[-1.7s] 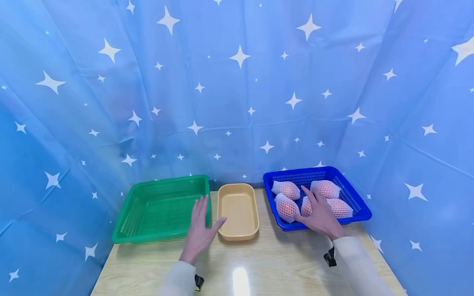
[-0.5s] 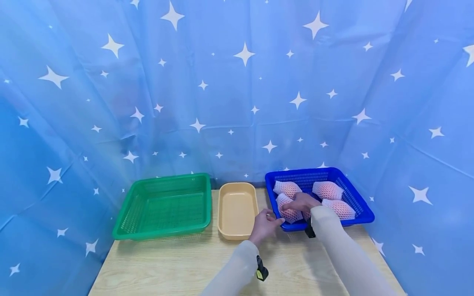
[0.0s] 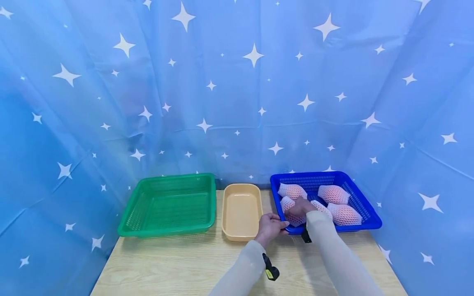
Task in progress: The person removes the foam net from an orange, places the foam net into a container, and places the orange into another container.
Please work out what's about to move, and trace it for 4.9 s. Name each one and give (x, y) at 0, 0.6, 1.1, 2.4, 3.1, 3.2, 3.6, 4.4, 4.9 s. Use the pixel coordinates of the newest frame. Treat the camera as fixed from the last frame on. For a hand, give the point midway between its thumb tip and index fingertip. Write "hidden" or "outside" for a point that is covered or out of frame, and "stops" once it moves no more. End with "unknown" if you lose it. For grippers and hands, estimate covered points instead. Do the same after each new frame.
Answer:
orange: (294, 214) (294, 211) (297, 203) (268, 233) (249, 265) (249, 266) (249, 269) stops
white foam net: (293, 212) (293, 209) (297, 202) (267, 231) (249, 263) (249, 264) stops
left hand: (291, 221) (291, 221) (290, 221) (257, 246) (255, 265) stops
right hand: (297, 208) (299, 205) (303, 198) (269, 230) (251, 261) (251, 263) (250, 262) (255, 255) (252, 265)

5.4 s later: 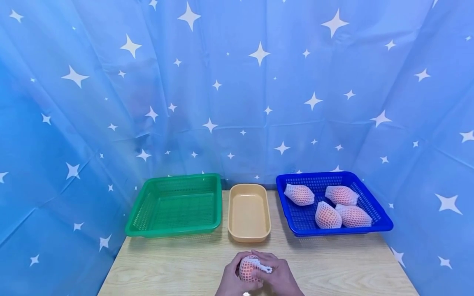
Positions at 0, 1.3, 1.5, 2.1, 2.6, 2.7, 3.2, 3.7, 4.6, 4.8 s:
right hand: (258, 264) (264, 254) (263, 256) (259, 259) (260, 260) (260, 263) (264, 264) (263, 265) (267, 258) (266, 258)

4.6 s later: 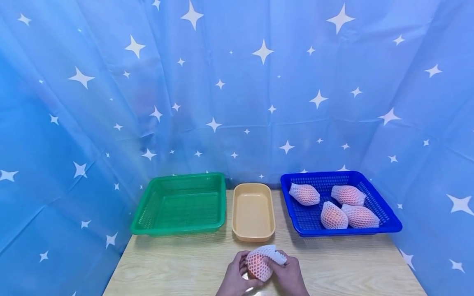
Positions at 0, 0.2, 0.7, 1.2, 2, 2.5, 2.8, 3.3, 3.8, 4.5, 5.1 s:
orange: (258, 266) (257, 266) (255, 268) (250, 266) (249, 264) (250, 265) (250, 265) (250, 265) (238, 250) (207, 200) (205, 187)
white foam net: (264, 261) (263, 261) (262, 262) (273, 242) (257, 197) (250, 198) (247, 199) (241, 206) (242, 200) stops
left hand: (263, 267) (264, 267) (263, 266) (259, 266) (259, 266) (259, 267) (259, 266) (259, 267) (247, 251) (216, 200) (213, 188)
right hand: (271, 258) (270, 258) (271, 259) (280, 237) (261, 194) (254, 195) (252, 197) (250, 196) (245, 196) (233, 203) (228, 212)

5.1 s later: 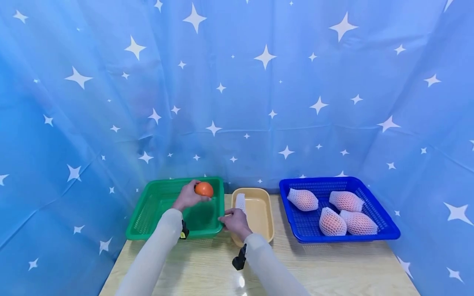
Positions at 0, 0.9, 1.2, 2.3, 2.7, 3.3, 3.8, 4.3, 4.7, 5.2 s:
orange: (204, 191) (207, 197) stops
left hand: (211, 192) (216, 200) (216, 201) (218, 199) (218, 199) (219, 190) (218, 185) (227, 186) (252, 199) (283, 216)
right hand: (227, 217) (226, 218) (226, 218) (227, 219) (227, 219) (227, 219) (230, 217) (247, 212) (273, 200) (298, 188)

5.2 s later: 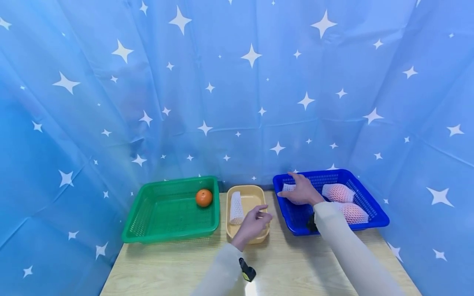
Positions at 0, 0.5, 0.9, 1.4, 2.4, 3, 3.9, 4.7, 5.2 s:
orange: (296, 194) (297, 194) (296, 193) (296, 193) (298, 187) (296, 198) (259, 250) (252, 272) (251, 275)
white foam net: (293, 192) (295, 193) (293, 193) (293, 193) (297, 185) (295, 196) (259, 249) (251, 270) (251, 271)
left hand: (276, 210) (294, 217) (294, 218) (294, 219) (294, 219) (288, 221) (259, 256) (261, 268) (260, 265)
right hand: (290, 183) (302, 188) (301, 192) (303, 193) (303, 181) (302, 190) (262, 245) (253, 261) (254, 261)

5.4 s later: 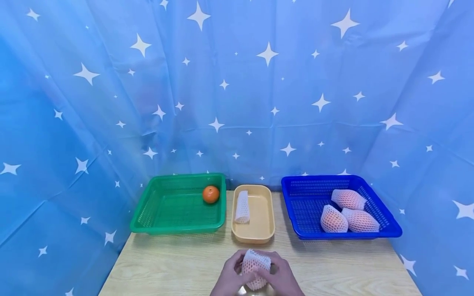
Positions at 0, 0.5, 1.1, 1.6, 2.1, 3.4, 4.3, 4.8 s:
white foam net: (256, 269) (256, 267) (254, 268) (258, 266) (261, 267) (261, 259) (270, 213) (263, 195)
right hand: (259, 260) (262, 268) (262, 259) (264, 260) (269, 261) (270, 253) (276, 206) (267, 190)

